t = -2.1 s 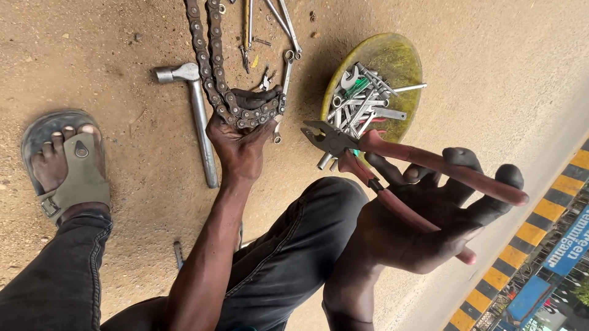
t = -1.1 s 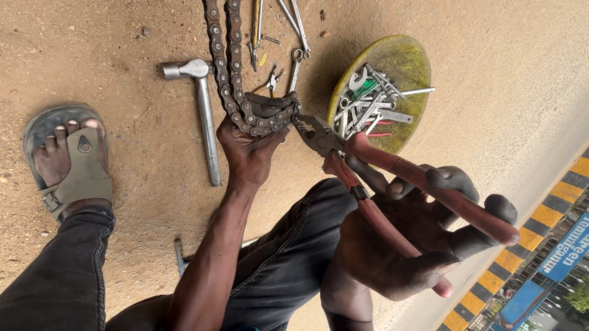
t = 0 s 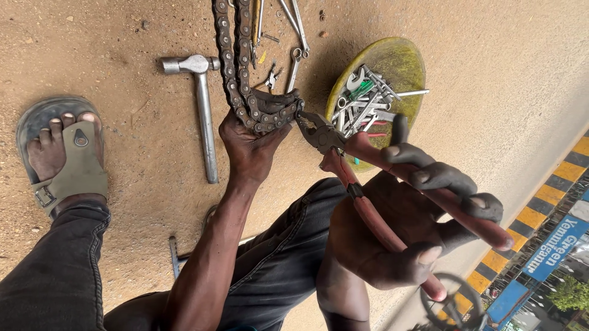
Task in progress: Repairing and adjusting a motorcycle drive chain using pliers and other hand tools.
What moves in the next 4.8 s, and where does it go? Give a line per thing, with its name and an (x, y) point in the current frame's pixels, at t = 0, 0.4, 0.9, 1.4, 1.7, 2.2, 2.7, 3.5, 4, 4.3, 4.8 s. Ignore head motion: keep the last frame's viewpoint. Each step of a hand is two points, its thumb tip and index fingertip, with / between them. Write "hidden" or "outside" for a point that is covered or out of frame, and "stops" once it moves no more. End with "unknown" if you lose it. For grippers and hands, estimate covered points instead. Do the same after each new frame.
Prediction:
red-handled combination pliers: (357, 151) (348, 152) (352, 148) (356, 153) (358, 150) (359, 146) (343, 155) (354, 145) (425, 175) (400, 183) (324, 164)
motorcycle drive chain: (243, 85) (243, 85) (238, 85) (240, 88) (242, 89) (242, 90) (241, 94) (246, 85) (235, 79) (246, 80) (255, 83)
left hand: (291, 123)/(280, 103) (288, 122)/(278, 105) (285, 122)/(273, 101) (286, 125)/(278, 105) (286, 126)/(277, 106) (286, 126)/(279, 107) (281, 120)/(271, 102) (297, 133)/(276, 110) (271, 120)/(256, 95) (276, 124)/(267, 100) (286, 132)/(281, 106)
right hand: (433, 240)/(478, 217) (428, 225)/(443, 210) (444, 259)/(472, 185) (447, 265)/(478, 201) (458, 256)/(479, 192) (456, 223)/(510, 175) (397, 213)/(462, 193) (411, 211)/(445, 205) (494, 245)/(548, 257) (460, 231)/(491, 228) (327, 142)/(340, 132)

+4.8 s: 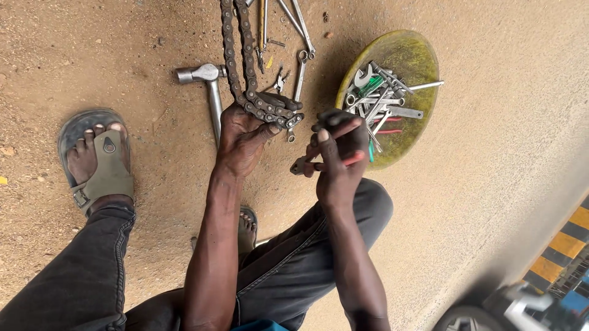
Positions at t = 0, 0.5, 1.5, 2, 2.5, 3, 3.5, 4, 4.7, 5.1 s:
red-handled combination pliers: (319, 154) (301, 147) (372, 140) (369, 130) (341, 126) (339, 129) (344, 126) (366, 131) (351, 120) (349, 116)
motorcycle drive chain: (250, 83) (255, 82) (248, 78) (239, 84) (242, 84) (244, 80) (246, 73) (250, 70) (255, 68) (252, 63)
left hand: (282, 126)/(276, 102) (289, 127)/(283, 103) (284, 121)/(274, 104) (283, 115)/(269, 94) (283, 117)/(272, 97) (285, 116)/(273, 96) (287, 114)/(276, 93) (287, 117)/(279, 99) (297, 118)/(292, 95) (284, 109)/(286, 95)
right hand: (320, 132)/(333, 122) (311, 121)/(323, 105) (436, 159)/(433, 131) (456, 218)/(484, 154) (422, 215)/(451, 153) (419, 217)/(444, 168) (426, 211)/(445, 164) (469, 217)/(471, 163) (436, 201)/(452, 146) (424, 170)/(430, 139)

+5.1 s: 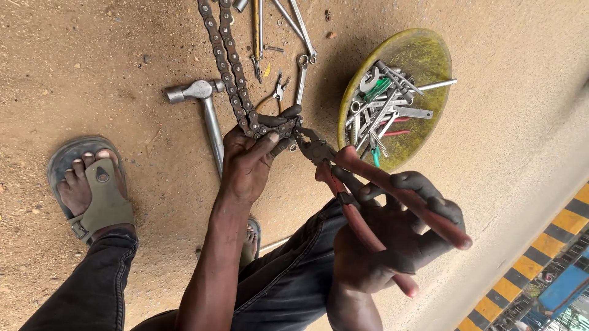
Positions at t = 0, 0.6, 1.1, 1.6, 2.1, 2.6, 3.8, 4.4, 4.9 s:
red-handled combination pliers: (344, 165) (341, 173) (336, 170) (319, 165) (287, 171) (362, 166) (332, 174) (335, 147) (343, 150)
motorcycle drive chain: (241, 90) (241, 90) (243, 90) (245, 92) (235, 90) (220, 78) (232, 98) (238, 97) (244, 96)
left hand: (277, 137)/(278, 122) (276, 141)/(276, 129) (281, 143)/(279, 127) (282, 137)/(278, 125) (276, 128)/(272, 120) (273, 124)/(275, 113) (268, 136)/(268, 129) (270, 134)/(268, 128) (287, 149)/(275, 123)
right hand: (427, 244)/(434, 190) (358, 282)/(388, 253) (357, 306)/(398, 296) (364, 227)/(441, 230) (324, 231)/(376, 222) (442, 250)/(507, 238) (385, 195)/(386, 178) (396, 171)/(394, 124) (414, 168)/(406, 129)

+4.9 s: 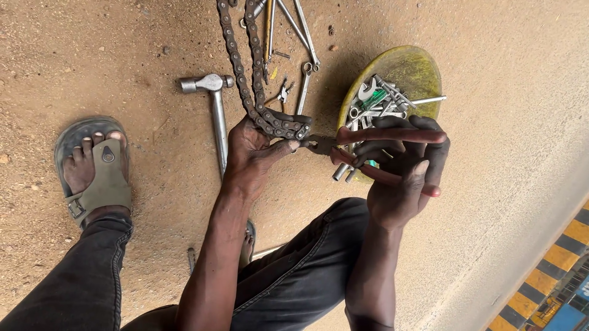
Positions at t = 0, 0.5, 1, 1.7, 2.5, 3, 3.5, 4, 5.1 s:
red-handled combination pliers: (353, 145) (373, 154) (358, 155) (356, 155) (359, 159) (357, 158) (355, 159) (354, 155) (367, 146)
left hand: (295, 144)/(285, 118) (295, 135)/(285, 109) (297, 134)/(286, 108) (295, 132)/(285, 114) (300, 135)/(289, 117) (298, 135)/(288, 116) (298, 137)/(289, 117) (297, 137)/(286, 116) (298, 142)/(285, 111)
right hand: (422, 163)/(414, 129) (488, 225)/(495, 164) (452, 255)/(475, 189) (447, 263)/(471, 198) (440, 258)/(465, 194) (443, 258)/(462, 200) (445, 255)/(462, 199) (441, 241)/(446, 193) (458, 220)/(495, 166)

